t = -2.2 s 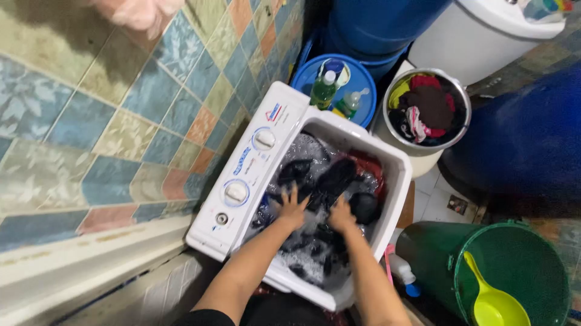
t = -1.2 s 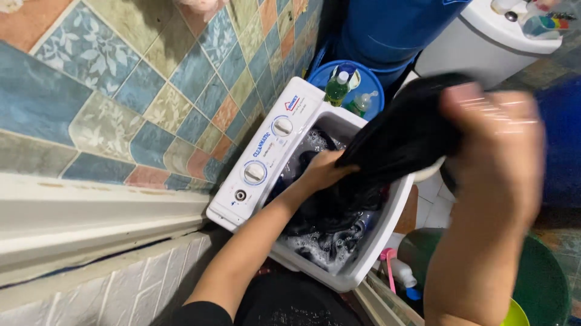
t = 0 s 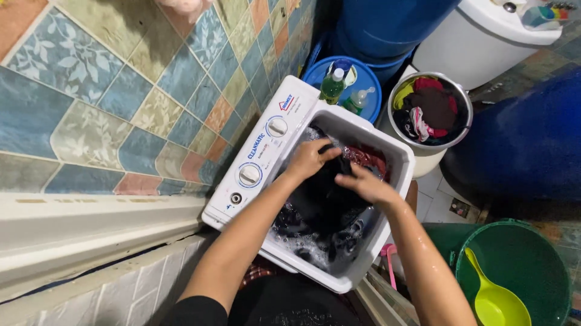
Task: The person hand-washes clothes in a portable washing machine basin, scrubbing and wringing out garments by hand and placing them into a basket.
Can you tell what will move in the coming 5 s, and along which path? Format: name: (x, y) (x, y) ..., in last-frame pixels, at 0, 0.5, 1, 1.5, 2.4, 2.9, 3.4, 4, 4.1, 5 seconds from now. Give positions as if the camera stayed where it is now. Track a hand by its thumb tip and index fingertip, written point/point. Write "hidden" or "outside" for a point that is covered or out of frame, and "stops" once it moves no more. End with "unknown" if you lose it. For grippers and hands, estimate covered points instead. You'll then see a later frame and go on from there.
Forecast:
wet black garment: (331, 186) (363, 168) (340, 184) (327, 171) (370, 166) (333, 191) (334, 179) (330, 177) (328, 176) (332, 185)
left hand: (337, 149)/(331, 146) (347, 182)/(348, 160) (349, 169)/(333, 171) (313, 192)/(311, 166) (317, 183)/(313, 166) (342, 157)/(329, 170) (336, 181)/(328, 157) (341, 147)/(337, 130) (340, 166)/(338, 153) (346, 154)/(338, 158)
right hand: (340, 178)/(337, 166) (395, 147)/(383, 141) (331, 164)/(326, 161) (337, 176)/(342, 165) (443, 142)/(446, 139) (329, 168)/(319, 174) (336, 169)/(342, 154) (309, 211)/(320, 205) (309, 198)/(321, 197) (342, 155)/(323, 154)

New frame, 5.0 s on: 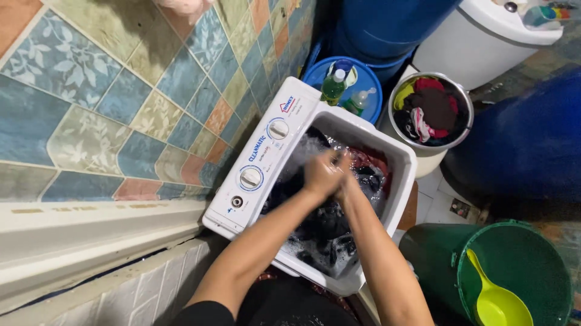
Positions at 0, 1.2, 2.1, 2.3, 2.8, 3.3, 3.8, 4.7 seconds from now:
wet black garment: (334, 186) (343, 180) (338, 184) (338, 182) (311, 173) (352, 175) (344, 188) (326, 179)
left hand: (349, 155)/(341, 159) (335, 196)/(329, 169) (370, 192)/(362, 182) (333, 164)/(313, 151) (283, 209)/(277, 201) (357, 185)/(353, 162) (381, 207)/(376, 188) (395, 193)/(385, 168)
right hand: (345, 156)/(325, 154) (366, 170)/(366, 167) (337, 167)/(335, 157) (352, 172)/(349, 158) (338, 202)/(342, 186) (378, 171)/(376, 169) (361, 171)/(347, 167) (337, 184)/(335, 174)

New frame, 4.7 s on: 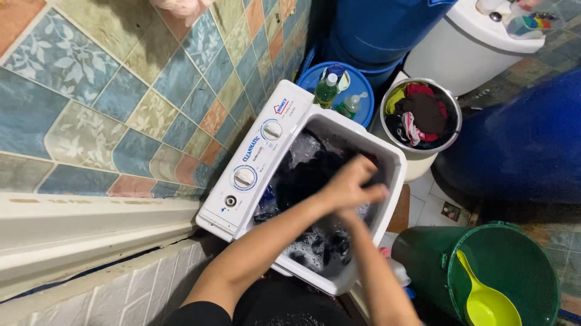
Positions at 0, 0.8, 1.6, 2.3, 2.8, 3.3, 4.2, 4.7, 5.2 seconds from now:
wet black garment: (318, 181) (344, 168) (336, 180) (333, 181) (338, 187) (340, 172) (328, 183) (355, 164) (346, 181)
left hand: (383, 192)/(373, 168) (325, 184)/(320, 159) (341, 173)/(331, 181) (341, 142)/(333, 128) (295, 213)/(303, 201) (321, 183)/(319, 168) (355, 184)/(343, 185) (313, 153)/(306, 155) (307, 216)/(310, 198)
right hand: (329, 186)/(328, 177) (383, 157)/(364, 155) (354, 167)/(348, 164) (382, 189)/(390, 181) (313, 219)/(313, 206) (370, 150)/(363, 153) (346, 165)/(335, 166) (434, 148)/(427, 148) (322, 193)/(315, 176)

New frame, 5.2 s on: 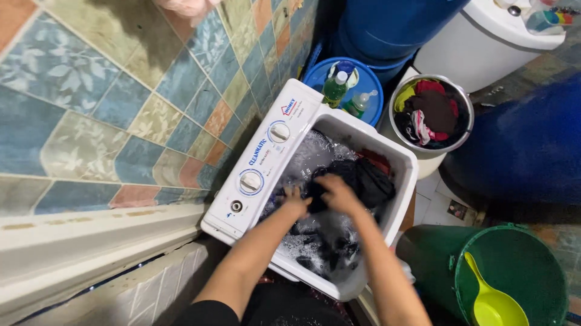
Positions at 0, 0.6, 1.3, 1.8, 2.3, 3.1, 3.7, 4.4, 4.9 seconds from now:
wet black garment: (350, 184) (332, 181) (355, 186) (337, 180) (345, 177) (332, 182) (323, 179) (339, 181) (379, 177)
left hand: (308, 218)/(311, 199) (321, 198)/(313, 178) (364, 168)/(347, 171) (324, 172)/(314, 167) (312, 219)/(306, 210) (304, 195)/(298, 185) (308, 152)/(313, 143) (299, 204)/(297, 198) (308, 181)/(313, 165)
right hand: (325, 196)/(318, 178) (346, 169)/(347, 171) (344, 175)/(333, 178) (353, 172)/(349, 174) (332, 195)/(336, 186) (443, 141)/(441, 136) (350, 193)/(350, 183) (328, 208)/(329, 201) (465, 171)/(438, 152)

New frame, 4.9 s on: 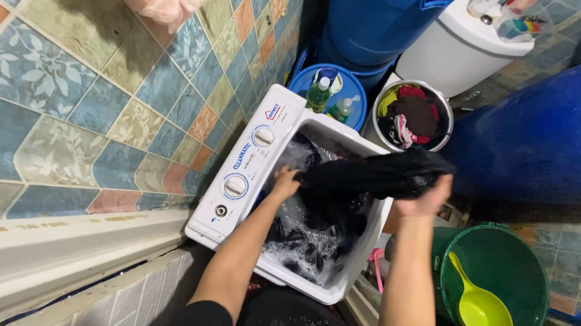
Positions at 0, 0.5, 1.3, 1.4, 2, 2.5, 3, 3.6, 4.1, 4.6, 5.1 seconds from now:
wet black garment: (368, 177) (328, 189) (318, 184) (320, 188) (350, 174) (331, 188) (317, 187) (331, 184) (318, 193) (322, 187) (321, 175)
left hand: (301, 182)/(305, 167) (328, 164)/(324, 160) (296, 214)/(294, 191) (292, 218)/(284, 195) (316, 191)/(310, 164) (328, 176)/(313, 177) (284, 194)/(279, 187) (333, 189)/(338, 167) (353, 207)/(365, 190) (350, 200)/(347, 190) (305, 188)/(315, 173)
right hand: (447, 169)/(423, 152) (321, 182)/(318, 182) (325, 216)/(325, 203) (320, 217)/(317, 202) (395, 159)/(382, 150) (316, 178)/(312, 176) (343, 170)/(349, 156) (346, 170)/(344, 174) (368, 175)/(361, 176) (328, 177)/(323, 175) (326, 193)/(331, 188)

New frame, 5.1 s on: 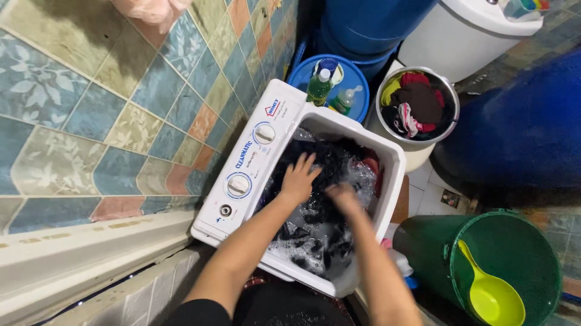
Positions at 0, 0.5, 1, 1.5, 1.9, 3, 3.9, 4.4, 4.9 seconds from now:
wet black garment: (322, 172) (324, 173) (326, 178) (330, 179) (360, 175) (323, 172) (349, 182) (319, 185) (338, 189)
left hand: (307, 186)/(316, 170) (318, 199)/(308, 185) (312, 194)/(306, 177) (333, 199)/(328, 172) (359, 193)/(363, 180) (286, 153)/(280, 159) (346, 186)/(344, 166) (369, 188)/(362, 175) (351, 163)/(329, 160)
right hand: (328, 190)/(333, 184) (338, 192)/(343, 189) (338, 174)/(340, 172) (343, 172)/(347, 172) (388, 163)/(380, 157) (375, 179)/(374, 179) (370, 179)/(366, 171) (342, 173)/(335, 169) (342, 175)/(337, 172)

